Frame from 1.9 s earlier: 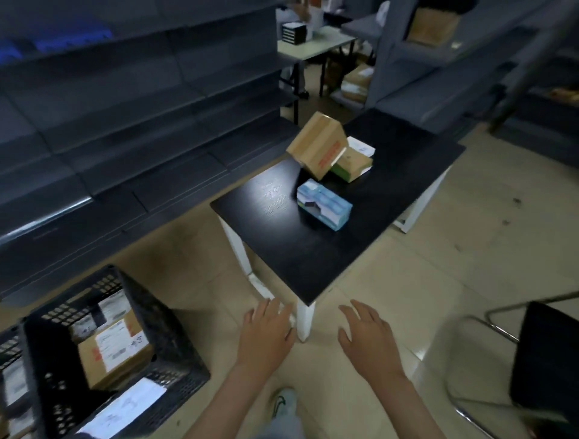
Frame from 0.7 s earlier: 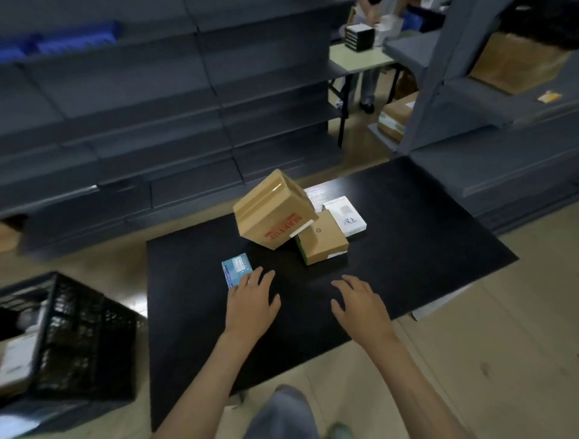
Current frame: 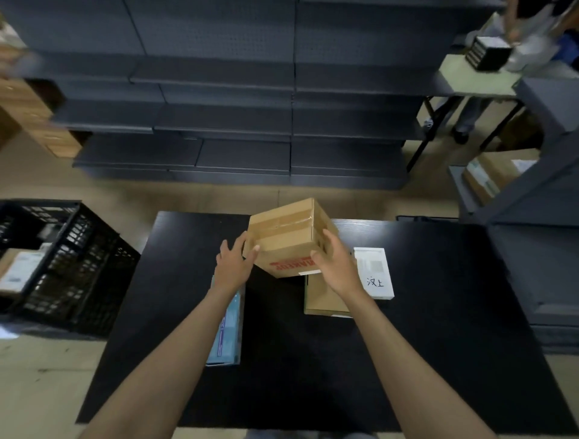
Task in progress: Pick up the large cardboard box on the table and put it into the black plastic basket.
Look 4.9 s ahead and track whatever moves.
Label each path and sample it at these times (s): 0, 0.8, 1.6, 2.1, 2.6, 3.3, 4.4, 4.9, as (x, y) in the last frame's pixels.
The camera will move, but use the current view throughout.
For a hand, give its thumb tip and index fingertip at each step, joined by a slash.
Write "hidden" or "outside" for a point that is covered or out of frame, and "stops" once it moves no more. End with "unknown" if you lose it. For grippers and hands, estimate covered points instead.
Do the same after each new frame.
large cardboard box with red MAKEUP print: (291, 238) (328, 280) (330, 310) (321, 310) (338, 302) (346, 284) (348, 272) (343, 275)
left hand: (259, 244)/(244, 232) (331, 314)/(294, 292) (299, 286)/(289, 305) (290, 310)/(278, 298) (320, 276)/(311, 259) (333, 300)/(313, 292) (317, 296)/(299, 266) (308, 289)/(292, 262)
right hand: (312, 251)/(323, 228) (389, 270)/(379, 276) (377, 329)/(377, 310) (375, 288)/(372, 284) (373, 313)/(372, 308) (384, 265)/(392, 253) (400, 287)/(404, 274) (393, 286)/(397, 275)

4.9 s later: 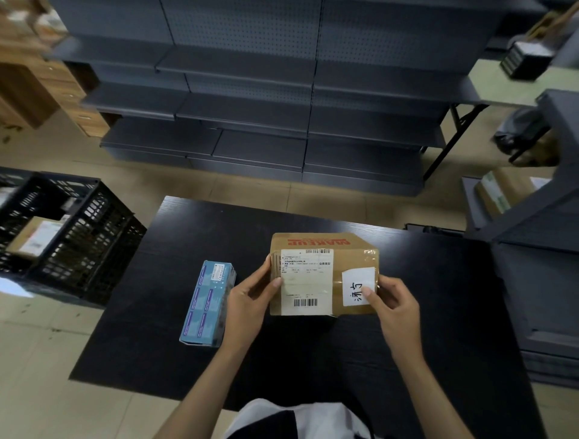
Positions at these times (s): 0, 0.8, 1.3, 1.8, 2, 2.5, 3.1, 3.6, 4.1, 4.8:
large cardboard box with red MAKEUP print: (324, 275) (322, 282) (309, 295) (288, 296) (240, 303) (14, 382) outside outside outside (51, 187)
left hand: (279, 284)/(269, 257) (272, 283)/(265, 259) (259, 297)/(253, 274) (235, 302)/(227, 277) (184, 328)/(167, 301) outside outside outside outside (22, 193)/(22, 180)
right hand: (365, 292)/(371, 282) (363, 294)/(368, 283) (352, 306)/(356, 297) (334, 309)/(340, 296) (288, 303)/(294, 289) (55, 359)/(61, 339) outside outside outside (51, 192)/(66, 184)

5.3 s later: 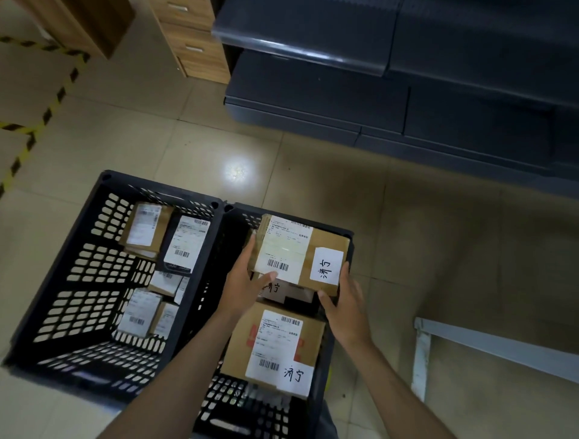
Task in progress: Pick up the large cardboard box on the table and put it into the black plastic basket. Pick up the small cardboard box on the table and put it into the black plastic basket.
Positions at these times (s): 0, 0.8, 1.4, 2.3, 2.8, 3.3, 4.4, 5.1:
left hand: (274, 278)/(252, 238) (288, 282)/(280, 235) (291, 289)/(286, 243) outside outside unknown
right hand: (319, 291)/(344, 261) (306, 290)/(312, 251) (313, 297)/(320, 257) outside outside unknown

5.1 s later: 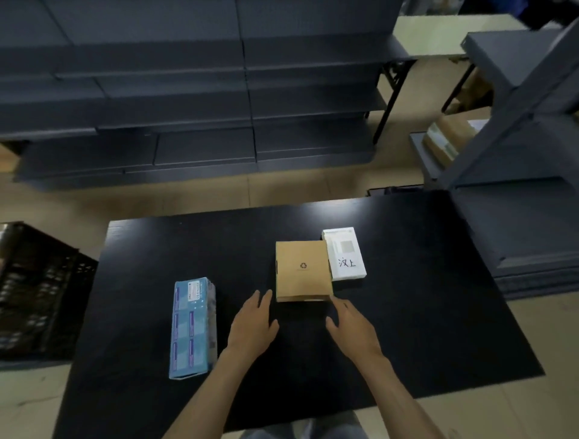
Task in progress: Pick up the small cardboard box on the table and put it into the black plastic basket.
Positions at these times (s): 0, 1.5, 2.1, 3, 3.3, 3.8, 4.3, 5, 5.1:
small flat cardboard box with green edges: (303, 270) (305, 291) (302, 263) (314, 279) (314, 282) (314, 279) (313, 278) (307, 282) (307, 282)
left hand: (278, 320)/(269, 285) (279, 294)/(261, 281) (282, 279)/(264, 265) (283, 291)/(272, 269) (287, 300)/(277, 276) (288, 299)/(277, 273) (287, 295)/(277, 272) (276, 292)/(271, 279) (274, 292)/(270, 281)
right hand: (329, 316)/(331, 294) (330, 290)/(335, 277) (328, 296)/(329, 281) (354, 284)/(353, 264) (352, 287)/(352, 266) (353, 284)/(352, 262) (352, 282)/(349, 262) (343, 280)/(341, 266) (342, 280)/(341, 267)

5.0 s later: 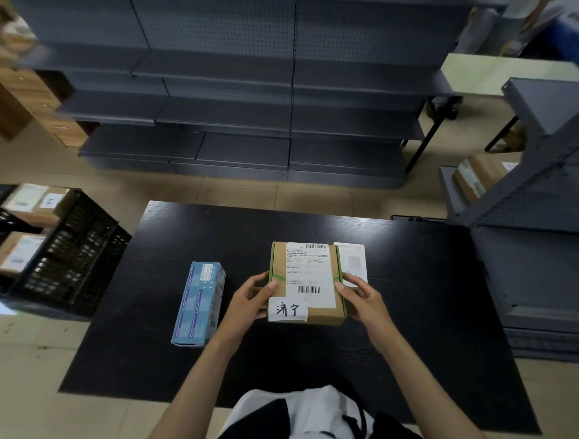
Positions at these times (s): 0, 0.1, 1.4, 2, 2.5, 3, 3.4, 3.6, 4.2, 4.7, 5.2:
small flat cardboard box with green edges: (307, 283) (306, 284) (242, 314) (7, 414) outside outside outside outside (4, 241) (26, 247) (20, 244)
left hand: (275, 283)/(273, 271) (273, 282)/(272, 273) (210, 342)/(201, 321) outside outside outside outside outside outside (0, 252)/(11, 240) (3, 260)/(10, 231)
right hand: (338, 286)/(340, 274) (338, 286)/(339, 275) (298, 328)/(299, 308) (105, 367)/(110, 346) outside outside outside outside outside outside/(2, 239) (7, 255)/(21, 238)

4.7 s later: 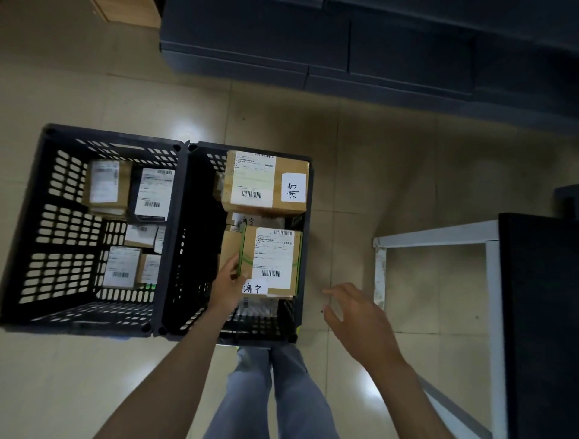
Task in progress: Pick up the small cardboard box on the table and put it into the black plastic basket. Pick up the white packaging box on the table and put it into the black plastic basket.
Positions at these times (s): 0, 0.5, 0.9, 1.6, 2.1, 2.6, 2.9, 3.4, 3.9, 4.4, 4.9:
left hand: (246, 275)/(243, 252) (264, 291)/(252, 243) (255, 294)/(252, 245) (249, 344)/(244, 309) outside outside outside outside outside outside outside
right hand: (327, 304)/(324, 292) (299, 299)/(297, 265) (291, 301)/(289, 261) (316, 340)/(313, 303) outside outside outside outside outside outside outside

